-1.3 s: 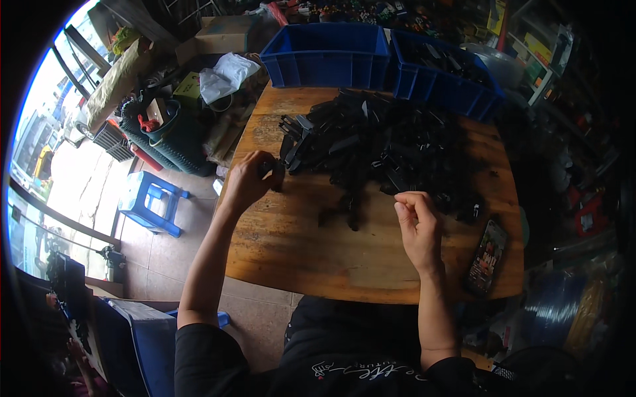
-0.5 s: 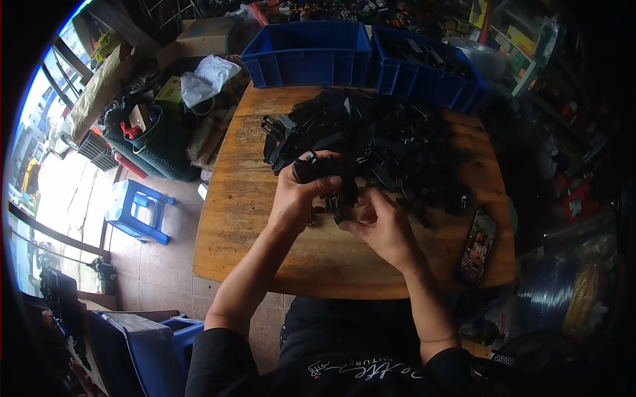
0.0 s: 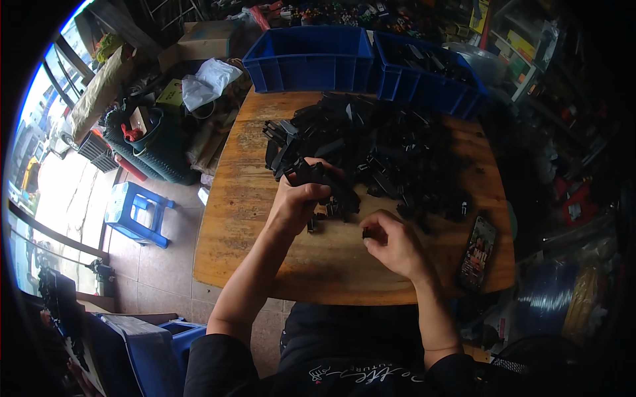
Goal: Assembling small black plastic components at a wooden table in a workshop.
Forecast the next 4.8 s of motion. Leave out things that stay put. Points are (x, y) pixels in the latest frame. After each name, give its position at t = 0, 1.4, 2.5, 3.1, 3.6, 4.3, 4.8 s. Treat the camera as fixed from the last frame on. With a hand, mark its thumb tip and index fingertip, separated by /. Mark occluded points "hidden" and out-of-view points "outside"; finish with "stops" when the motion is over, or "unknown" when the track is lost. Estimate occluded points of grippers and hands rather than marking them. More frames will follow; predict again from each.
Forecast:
bunch of black plastic parts: (318, 180) (348, 199) hidden hidden hidden hidden hidden
bunch of black plastic parts: hidden hidden hidden hidden hidden (290, 165) (382, 221)
left hand: (324, 189)/(329, 165) (358, 209)/(359, 187) (305, 160)/(301, 142) (288, 168)/(286, 164) (274, 182)/(282, 168) (282, 169)/(294, 152) (379, 229)/(387, 210)
right hand: (367, 240)/(366, 223) (377, 211)/(377, 207) (360, 261)/(364, 256) (423, 239)/(426, 232) (410, 245)/(414, 238) (407, 247)/(409, 238) (399, 228)/(401, 215)

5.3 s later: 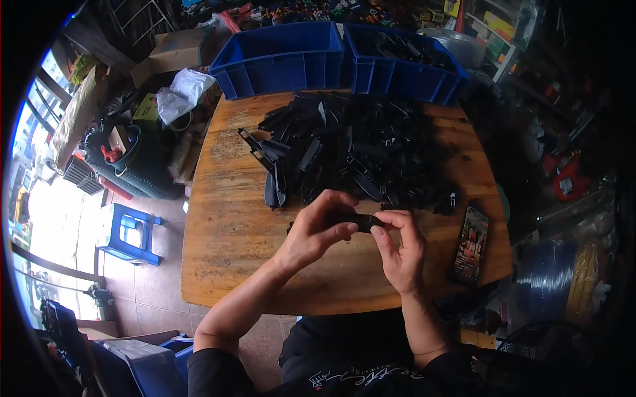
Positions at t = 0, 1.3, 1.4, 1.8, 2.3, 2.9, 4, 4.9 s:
bunch of black plastic parts: (356, 220) (360, 228) (357, 227) (349, 224) (264, 183) (250, 174) (231, 166) (332, 215)
left hand: (355, 229)/(355, 208) (364, 235)/(369, 218) (362, 232)/(366, 215) (359, 227)/(361, 203) (268, 188)/(268, 177) (250, 180)/(252, 165) (243, 170)/(245, 153) (343, 228)/(351, 199)
right hand: (371, 230)/(378, 217) (370, 230)/(370, 235) (367, 229)/(368, 234) (360, 227)/(361, 232) (402, 217)/(405, 209) (388, 225)/(392, 216) (384, 230)/(386, 220) (370, 237)/(376, 222)

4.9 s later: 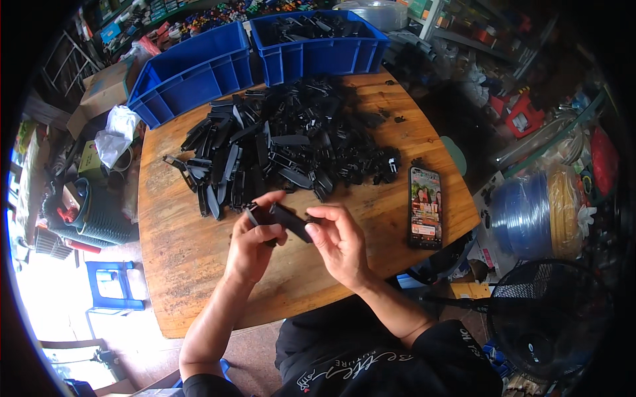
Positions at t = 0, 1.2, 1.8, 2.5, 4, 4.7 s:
bunch of black plastic parts: (266, 217) (276, 220) (279, 222) (180, 192) (263, 220) (172, 193)
left hand: (280, 228)/(282, 196) (291, 226)/(289, 205) (289, 226)/(278, 207) (196, 190)/(191, 182) (282, 224)/(275, 203) (190, 191)/(184, 172)
right hand: (310, 229)/(313, 212) (309, 232)/(310, 224) (304, 223)/(307, 219) (320, 210)/(326, 200) (298, 219)/(301, 222) (321, 209)/(320, 197)

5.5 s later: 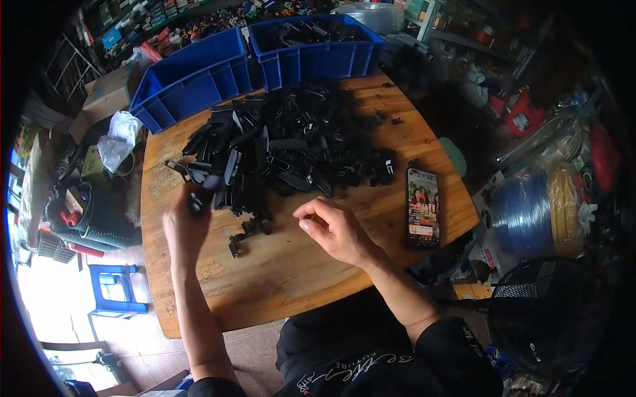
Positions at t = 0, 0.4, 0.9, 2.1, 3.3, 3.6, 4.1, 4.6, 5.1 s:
bunch of black plastic parts: (200, 200) (272, 243) (242, 219) (262, 216) (254, 218) (262, 225) (237, 202) (257, 39) hidden
left hand: (208, 199)/(200, 190) (269, 232)/(275, 220) (261, 216)/(255, 190) (283, 216)/(271, 205) (276, 218)/(262, 204) (282, 225)/(268, 211) (242, 192)/(252, 188) (254, 13)/(259, 25) (220, 190)/(218, 191)
right hand: (303, 223)/(301, 214) (301, 222)/(293, 208) (291, 230)/(285, 201) (303, 221)/(302, 205) (291, 226)/(295, 224) (292, 228)/(301, 231) (330, 186)/(330, 171) (329, 214)/(322, 203) (315, 214)/(308, 203)

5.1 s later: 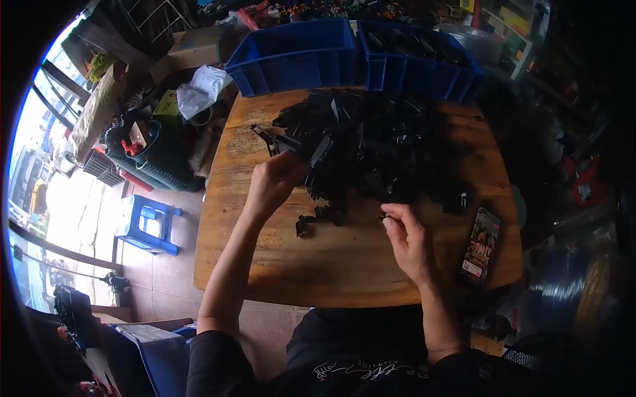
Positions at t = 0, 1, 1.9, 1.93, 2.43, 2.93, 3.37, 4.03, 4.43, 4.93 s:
bunch of black plastic parts: (296, 159) (356, 221) (349, 215) (349, 215) (366, 213) (360, 224) (359, 217) (369, 223) (362, 219) (332, 200)
left hand: (303, 169)/(299, 169) (347, 205)/(356, 208) (341, 213)/(355, 205) (340, 212)/(355, 204) (355, 218)/(358, 200) (359, 234)/(366, 219) (355, 222)/(358, 204) (366, 233)/(368, 215) (359, 225)/(359, 209) (333, 198)/(333, 183)
right hand: (387, 220)/(385, 208) (384, 217)/(384, 209) (357, 241)/(363, 228) (358, 240)/(364, 227) (388, 223)/(391, 215) (353, 264)/(359, 252) (357, 257)/(364, 244) (374, 231)/(384, 218) (374, 229)/(381, 222) (347, 199)/(359, 203)

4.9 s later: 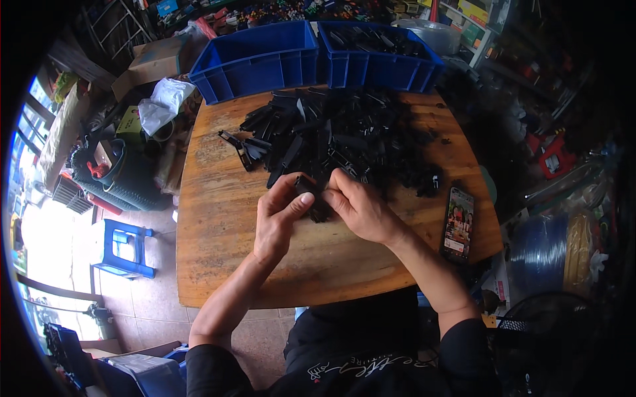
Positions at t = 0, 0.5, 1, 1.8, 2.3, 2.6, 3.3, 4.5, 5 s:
bunch of black plastic parts: (311, 198) (285, 192) (277, 180) (311, 201) (312, 204) (319, 206) (287, 189) (295, 195) (288, 190)
left hand: (312, 195)/(311, 181) (301, 189)/(304, 172) (293, 180)/(296, 172) (325, 210)/(324, 190) (324, 209)/(325, 193) (332, 212)/(334, 199) (310, 197)/(308, 168) (313, 199)/(312, 182) (304, 188)/(303, 176)
right hand: (325, 195)/(338, 198) (348, 166)/(354, 162) (324, 214)/(324, 203) (334, 197)/(340, 189) (338, 216)/(341, 205) (346, 205)/(345, 207) (346, 169)/(346, 157) (329, 204)/(332, 199) (316, 186)/(323, 185)

